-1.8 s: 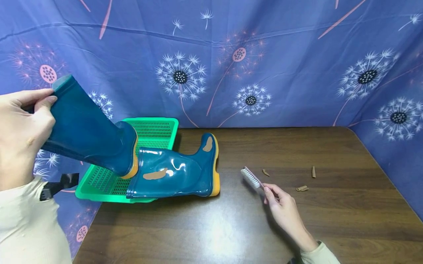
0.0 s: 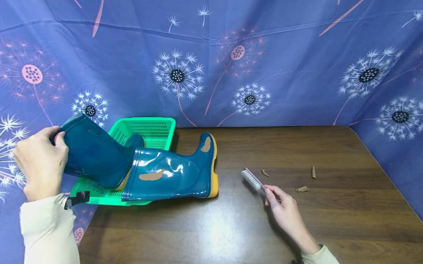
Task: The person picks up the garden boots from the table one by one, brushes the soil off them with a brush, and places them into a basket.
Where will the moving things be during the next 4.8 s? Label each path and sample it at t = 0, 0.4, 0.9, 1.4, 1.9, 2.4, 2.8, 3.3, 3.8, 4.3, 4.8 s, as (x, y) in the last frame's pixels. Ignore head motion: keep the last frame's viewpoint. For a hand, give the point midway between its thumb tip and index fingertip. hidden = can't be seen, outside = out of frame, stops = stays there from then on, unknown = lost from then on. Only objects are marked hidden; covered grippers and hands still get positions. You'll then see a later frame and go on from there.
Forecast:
teal rubber boot with yellow sole: (98, 156) (97, 154) (89, 151) stops
teal rubber boot with yellow sole: (175, 175) (175, 175) (175, 175) (175, 175) (174, 174) (177, 171) (184, 166) (198, 162) (218, 162) (253, 163) (235, 165)
pink brush with white bristles: (255, 183) (255, 183) (255, 183) (255, 183) (260, 182) (265, 179) (268, 179) (273, 176) (284, 172) (289, 171) (288, 171)
left hand: (58, 129) (67, 136) (100, 142) (132, 154) (137, 157) (142, 146) (157, 139) (186, 129) (220, 126) (248, 128) (214, 137)
right hand: (269, 191) (269, 191) (269, 191) (269, 191) (274, 190) (280, 189) (282, 188) (288, 186) (298, 183) (304, 183) (304, 183)

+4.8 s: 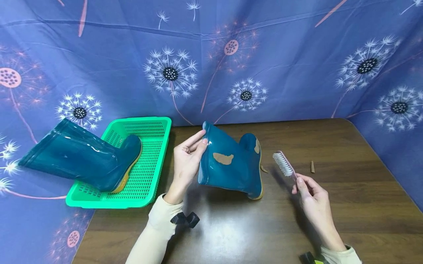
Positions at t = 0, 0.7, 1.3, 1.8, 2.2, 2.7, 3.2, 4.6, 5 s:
teal rubber boot with yellow sole: (232, 164) (218, 173) (221, 169) (217, 170) stops
pink brush with white bristles: (286, 167) (274, 170) (235, 165) (201, 176) (210, 172) (208, 173) (203, 177) (201, 178) (199, 180)
left hand: (210, 136) (184, 158) (193, 151) (184, 151) stops
right hand: (302, 179) (290, 181) (250, 178) (215, 190) (221, 186) (219, 187) (216, 191) stops

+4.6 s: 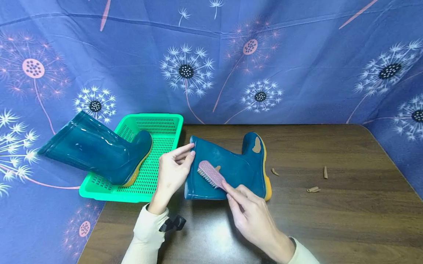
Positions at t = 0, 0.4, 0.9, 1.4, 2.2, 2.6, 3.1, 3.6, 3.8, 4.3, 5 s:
pink brush with white bristles: (214, 177) (212, 179) (211, 180) (214, 178) (219, 173) (224, 175) (224, 174) (223, 171) (211, 177) stops

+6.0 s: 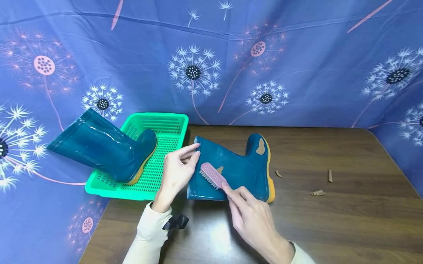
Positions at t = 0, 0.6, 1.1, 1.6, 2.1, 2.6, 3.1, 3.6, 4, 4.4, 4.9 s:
pink brush with white bristles: (217, 179) (225, 178) (228, 178) (229, 178) (233, 177) (236, 174) (244, 173) (245, 171) (249, 172) (258, 171) (272, 171)
right hand: (230, 195) (236, 194) (239, 193) (240, 192) (241, 194) (244, 190) (250, 188) (250, 188) (253, 187) (262, 185) (279, 183)

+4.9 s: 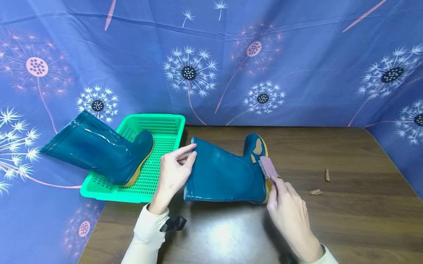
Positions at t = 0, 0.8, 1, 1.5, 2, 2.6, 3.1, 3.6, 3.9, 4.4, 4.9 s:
pink brush with white bristles: (270, 171) (262, 165) (277, 170) (287, 169) (264, 159) (262, 160) (259, 160) (260, 160) (266, 157) (266, 156) (262, 159)
right hand: (276, 183) (275, 178) (283, 178) (295, 179) (276, 172) (273, 171) (273, 173) (275, 172) stops

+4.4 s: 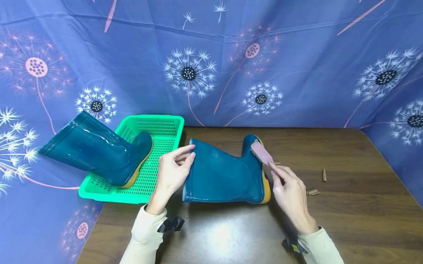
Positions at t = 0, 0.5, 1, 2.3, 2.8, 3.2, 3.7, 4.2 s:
right hand: (276, 169) (276, 169) (276, 169) (279, 163) (280, 165) (280, 164) stops

